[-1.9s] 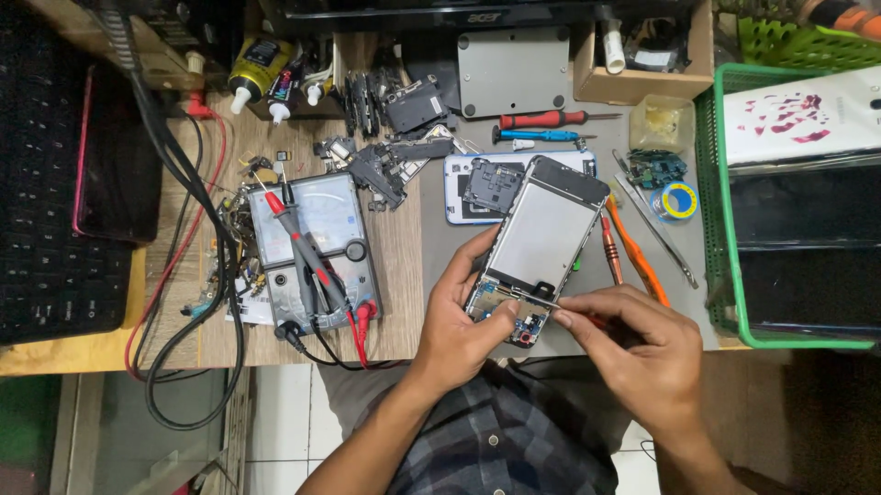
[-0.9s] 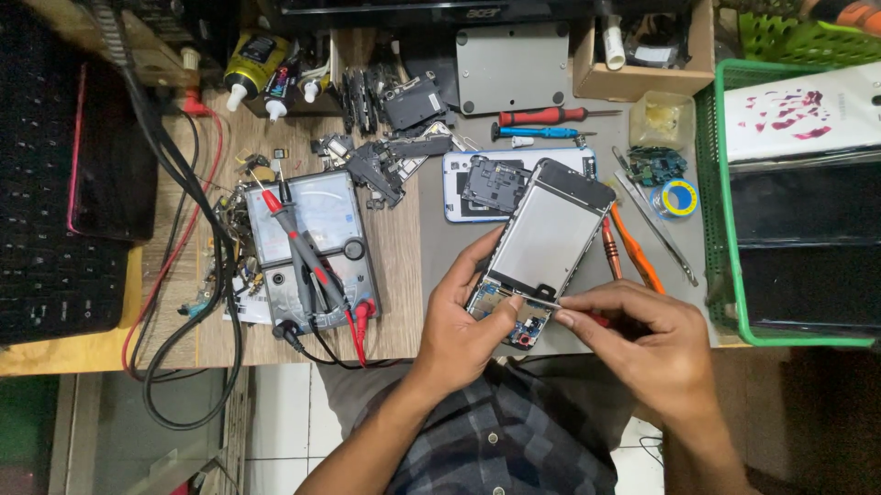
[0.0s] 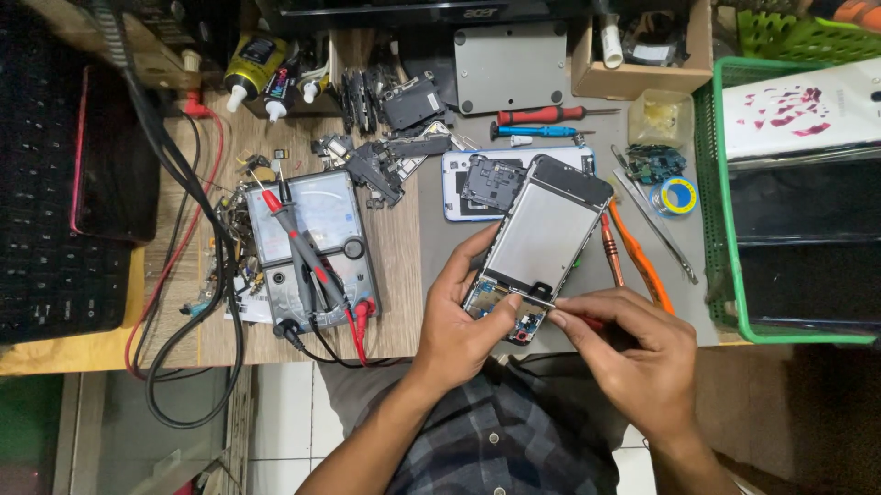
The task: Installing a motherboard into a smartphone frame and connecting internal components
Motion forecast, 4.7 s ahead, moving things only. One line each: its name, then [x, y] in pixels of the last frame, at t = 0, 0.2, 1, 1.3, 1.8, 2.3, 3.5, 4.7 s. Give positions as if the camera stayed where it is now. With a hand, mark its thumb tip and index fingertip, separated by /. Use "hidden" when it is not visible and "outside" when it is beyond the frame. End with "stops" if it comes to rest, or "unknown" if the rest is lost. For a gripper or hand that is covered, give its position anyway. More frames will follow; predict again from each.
smartphone frame: [537, 247] [542, 254] [538, 253] [541, 258] [541, 251] [549, 258] [550, 267] [504, 305]
blue motherboard: [505, 309] [507, 315] [504, 313] [504, 319] [505, 312] [509, 315] [499, 306] [478, 263]
red-handled tweezers: [589, 319] [593, 320] [589, 323] [591, 326] [590, 325] [615, 312] [717, 282] [623, 285]
left hand: [517, 296]/[501, 229] [515, 299]/[508, 231] [511, 302]/[505, 232] [512, 302]/[509, 232] [517, 299]/[509, 230] [517, 303]/[515, 233] [515, 296]/[515, 242] [528, 300]/[525, 264]
right hand: [554, 316]/[557, 309] [557, 318]/[560, 311] [555, 320]/[555, 311] [557, 323]/[558, 314] [556, 317]/[558, 311] [567, 315]/[589, 295] [687, 271]/[678, 242] [624, 300]/[623, 275]

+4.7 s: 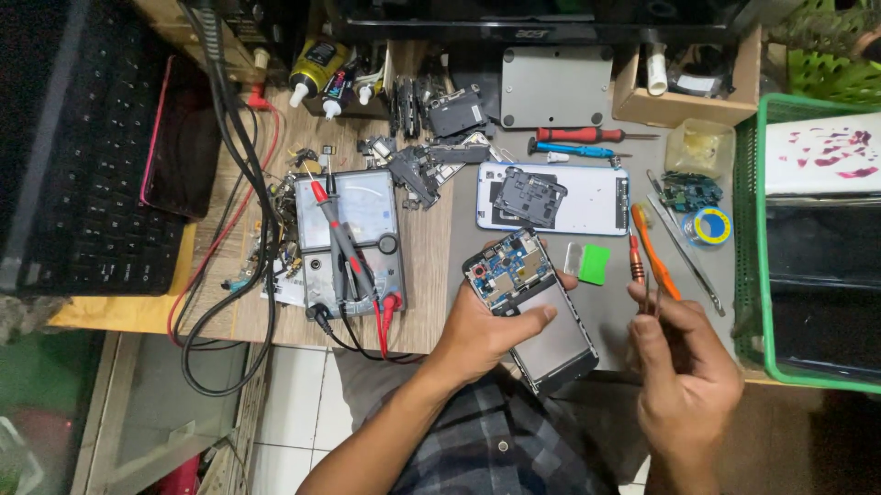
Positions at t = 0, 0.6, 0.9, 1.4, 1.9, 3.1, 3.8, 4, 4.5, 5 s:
smartphone frame: [530, 312] [541, 307] [544, 313] [538, 318] [538, 319] [539, 328] stops
blue motherboard: [509, 268] [532, 263] [541, 268] [537, 273] [538, 274] [542, 288] [534, 292] [535, 292] [536, 294] [554, 289]
red-handled tweezers: [651, 305] [758, 298] [704, 296] [678, 292] [681, 288] [639, 311] [579, 298] [578, 280] [571, 274] [629, 259]
left hand: [555, 309]/[555, 274] [562, 305]/[559, 276] [567, 310]/[565, 279] [561, 316]/[560, 287] [562, 319]/[566, 286] [560, 331]/[563, 312] [562, 334]/[564, 309] [566, 342]/[557, 315] [558, 342]/[556, 315] [562, 335]/[561, 315]
right hand: [651, 320]/[652, 296] [717, 303]/[710, 284] [676, 289]/[668, 276] [653, 284]/[640, 276] [654, 282]/[644, 275] [576, 293]/[612, 279] [550, 290]/[568, 268] [556, 287]/[562, 255] [554, 281]/[547, 260] [582, 272]/[590, 242]

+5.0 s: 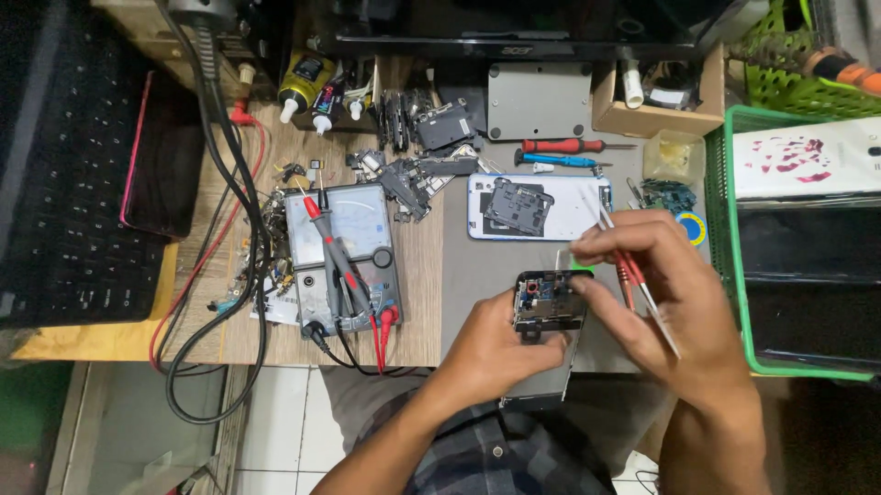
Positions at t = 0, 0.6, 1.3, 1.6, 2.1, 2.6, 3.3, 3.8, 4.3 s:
smartphone frame: [542, 337] [497, 318] [529, 310] stops
blue motherboard: [548, 298] [494, 270] [538, 268] [534, 270] [536, 271] [537, 272] [541, 268] [552, 264] [537, 259]
red-handled tweezers: [633, 271] [624, 289] [636, 284] [636, 284] [636, 284] [636, 284] [636, 284] hidden hidden
left hand: [559, 343]/[556, 323] [522, 307]/[504, 258] [549, 315]/[544, 248] [549, 320]/[544, 252] [549, 321]/[544, 252] [545, 318]/[524, 253] [538, 305]/[527, 233] [545, 306]/[510, 252] [525, 272]/[530, 287]
right hand: [580, 282]/[587, 253] [617, 303]/[595, 257] [633, 287]/[614, 245] [590, 274]/[586, 245] [582, 268]/[572, 257] [581, 266]/[578, 250] [578, 259]/[580, 247] [592, 257]/[598, 245] [576, 257]/[596, 212]

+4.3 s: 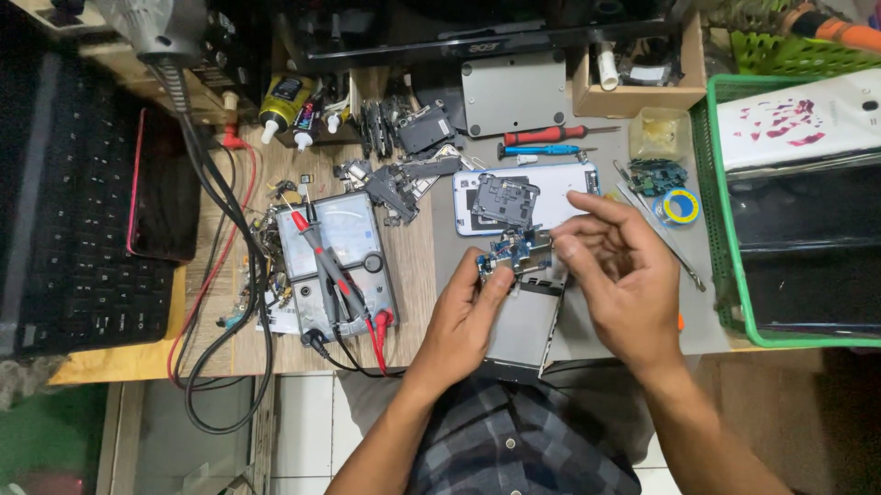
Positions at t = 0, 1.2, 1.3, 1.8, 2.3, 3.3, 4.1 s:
smartphone frame: [524, 308] [524, 308] [516, 305] [519, 301] [504, 320] stops
blue motherboard: [516, 253] [500, 248] [501, 248] [496, 242] [494, 238] stops
left hand: [504, 268]/[513, 282] [481, 259]/[503, 262] [480, 258]/[503, 260] [476, 251]/[499, 258] [474, 254]/[498, 265] [470, 254]/[495, 268] [466, 256]/[493, 270]
right hand: [554, 248]/[570, 202] [531, 284]/[533, 276] [530, 284]/[534, 276] [534, 278]/[536, 273] [554, 267]/[538, 253] [614, 273]/[586, 250] [535, 274]/[550, 264]

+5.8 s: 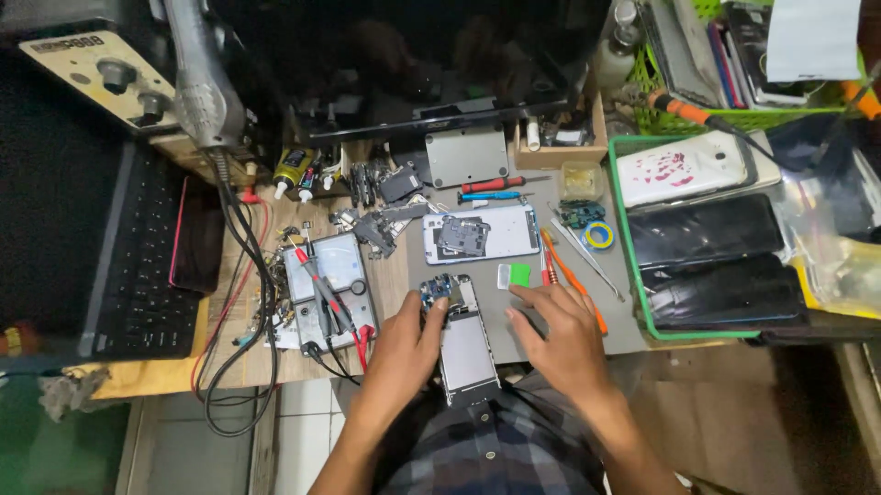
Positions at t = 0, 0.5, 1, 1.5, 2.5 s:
gray metal plate: [467, 155] [467, 155] [457, 151] [462, 149] [402, 232]
left hand: [441, 301]/[429, 326] [440, 302]/[416, 314] [430, 158]/[413, 144] [439, 153]/[422, 141] [357, 235]/[356, 220]
right hand: [511, 313]/[511, 289] [470, 192]/[478, 176] [464, 170]/[475, 154] [470, 170]/[476, 149] [459, 141]/[461, 141]

